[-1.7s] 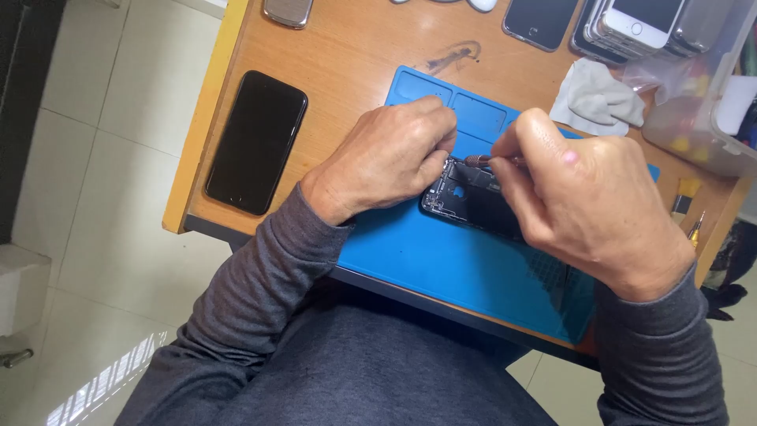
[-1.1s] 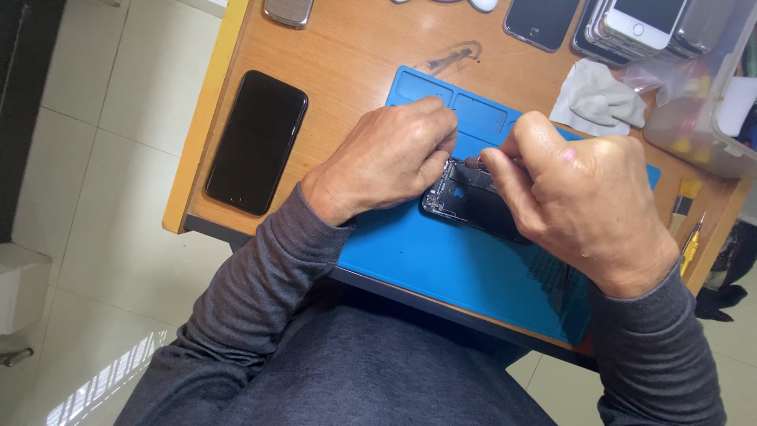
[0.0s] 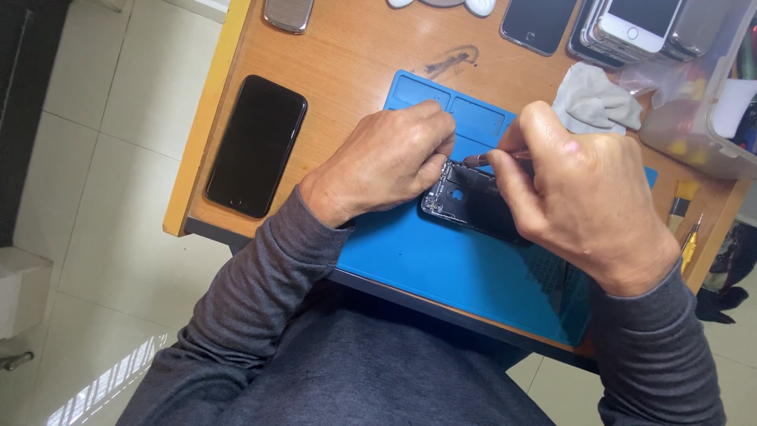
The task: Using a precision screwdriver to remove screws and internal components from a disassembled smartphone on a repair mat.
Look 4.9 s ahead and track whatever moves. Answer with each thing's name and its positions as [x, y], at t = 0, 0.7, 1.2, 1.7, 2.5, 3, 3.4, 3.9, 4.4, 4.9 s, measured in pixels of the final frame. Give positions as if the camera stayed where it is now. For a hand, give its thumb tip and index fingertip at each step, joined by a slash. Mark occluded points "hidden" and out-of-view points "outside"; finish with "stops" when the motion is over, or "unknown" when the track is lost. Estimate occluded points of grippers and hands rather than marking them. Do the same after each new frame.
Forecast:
copper-colored precision screwdriver: [483, 160] [475, 164] [490, 159] [487, 162] [481, 163] [470, 166] [467, 162] [471, 159] [470, 155] [501, 165]
right hand: [498, 154]/[521, 152] [486, 158]/[525, 163] [505, 154]/[527, 158] [500, 162]/[511, 163] [504, 164]/[511, 172] [484, 170]/[510, 174] [472, 156]/[529, 156] [501, 155]/[504, 155] [475, 136]/[537, 149] [512, 151]/[559, 181]

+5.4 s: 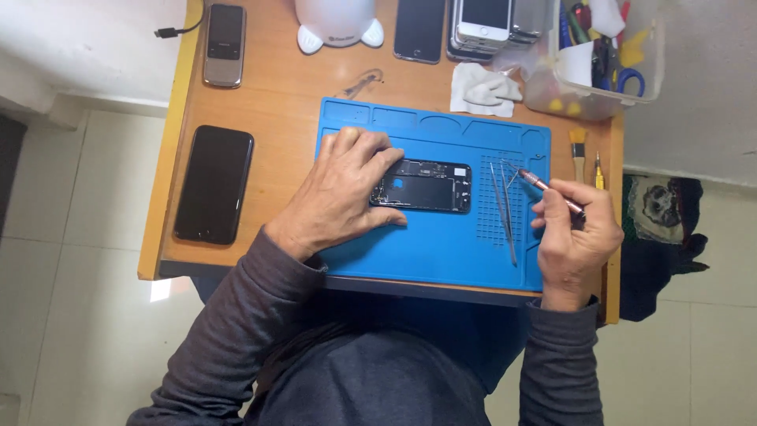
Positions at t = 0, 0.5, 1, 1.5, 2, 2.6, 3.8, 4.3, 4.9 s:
copper-colored precision screwdriver: [546, 189] [540, 189] [539, 187] [532, 147] [465, 130] [452, 128] [459, 127] [457, 132] [453, 133]
left hand: [406, 228]/[401, 152] [401, 219]/[401, 160] [402, 217]/[398, 160] [401, 213]/[399, 168] [401, 209]/[398, 166] [405, 206]/[395, 163] [394, 106]/[401, 121] [401, 112]/[399, 128] [399, 115]/[398, 128]
right hand: [551, 189]/[553, 184] [543, 184]/[542, 182] [543, 182]/[541, 179] [542, 148]/[546, 143] [474, 135]/[470, 126] [464, 135]/[461, 130] [476, 130]/[464, 137] [488, 139]/[465, 138] [476, 142]/[463, 139]

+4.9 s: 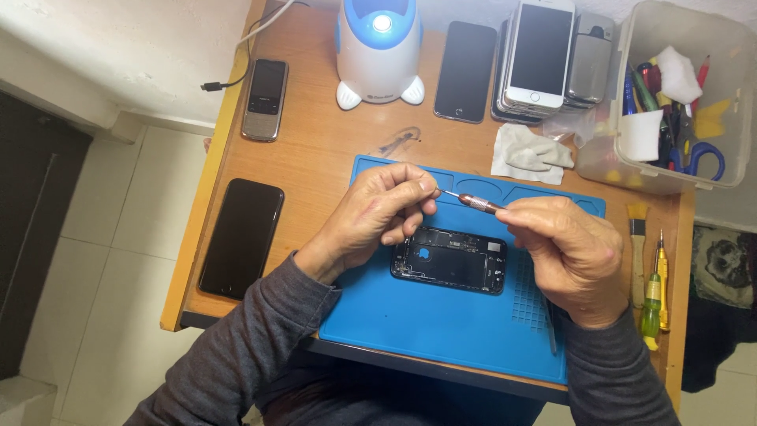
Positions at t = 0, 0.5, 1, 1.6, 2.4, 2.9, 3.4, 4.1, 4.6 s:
right hand: [516, 219]/[501, 217] [516, 221]/[506, 214] [506, 226]/[504, 209] [516, 225]/[517, 209] [513, 229]/[512, 215] stops

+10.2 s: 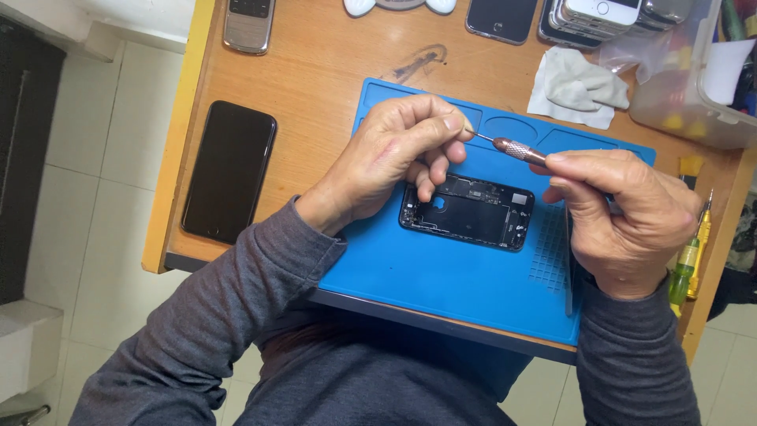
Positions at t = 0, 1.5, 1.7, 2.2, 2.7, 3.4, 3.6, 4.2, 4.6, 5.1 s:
copper-colored precision screwdriver: [532, 156] [533, 158] [533, 158] [534, 156] [569, 156] [539, 181] [536, 179] [532, 181] [529, 181] [514, 184]
left hand: [461, 120]/[468, 138] [464, 122]/[466, 142] [465, 123]/[468, 143] [463, 122]/[467, 142] [468, 139]/[459, 149] [469, 177]/[454, 184] stops
right hand: [559, 164]/[554, 161] [552, 167]/[553, 160] [555, 163]/[555, 160] [555, 163]/[556, 160] [594, 154]/[594, 149] [550, 182]/[559, 185] [548, 182]/[555, 183] [546, 180]/[552, 183] [556, 175]/[547, 188] [532, 173]/[587, 192]

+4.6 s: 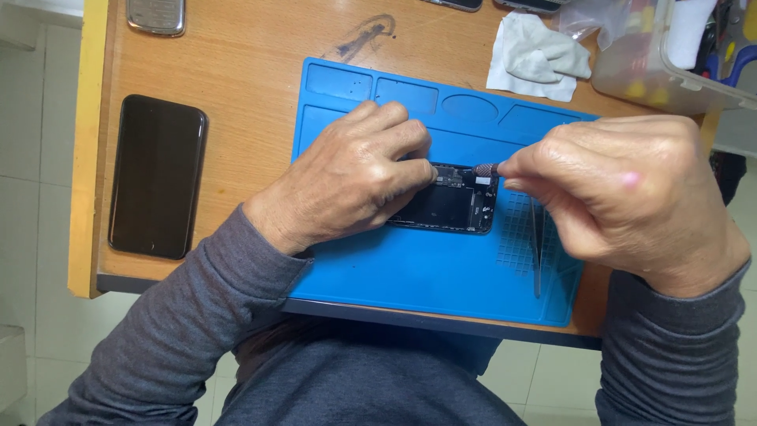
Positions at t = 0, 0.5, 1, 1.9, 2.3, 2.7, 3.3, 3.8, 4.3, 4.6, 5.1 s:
copper-colored precision screwdriver: [493, 169] [479, 171] [484, 170] [479, 170] [489, 165] [483, 166] [481, 164] [479, 168] [481, 165] [507, 159] [489, 164]
left hand: [429, 166]/[416, 176] [431, 168]/[415, 176] [434, 167]/[418, 176] [436, 171]/[419, 171] [437, 171]/[417, 171] [435, 171]/[414, 172] [429, 166]/[410, 175] [427, 165]/[409, 179] stops
right hand: [521, 161]/[512, 176] [497, 157]/[553, 176] [500, 163]/[569, 176] [496, 164]/[548, 164] [504, 166]/[527, 160] [502, 155]/[538, 151] [494, 162]/[545, 157] [488, 159]/[572, 183] [497, 152]/[555, 167] [483, 161]/[528, 145] [509, 156]/[551, 159]

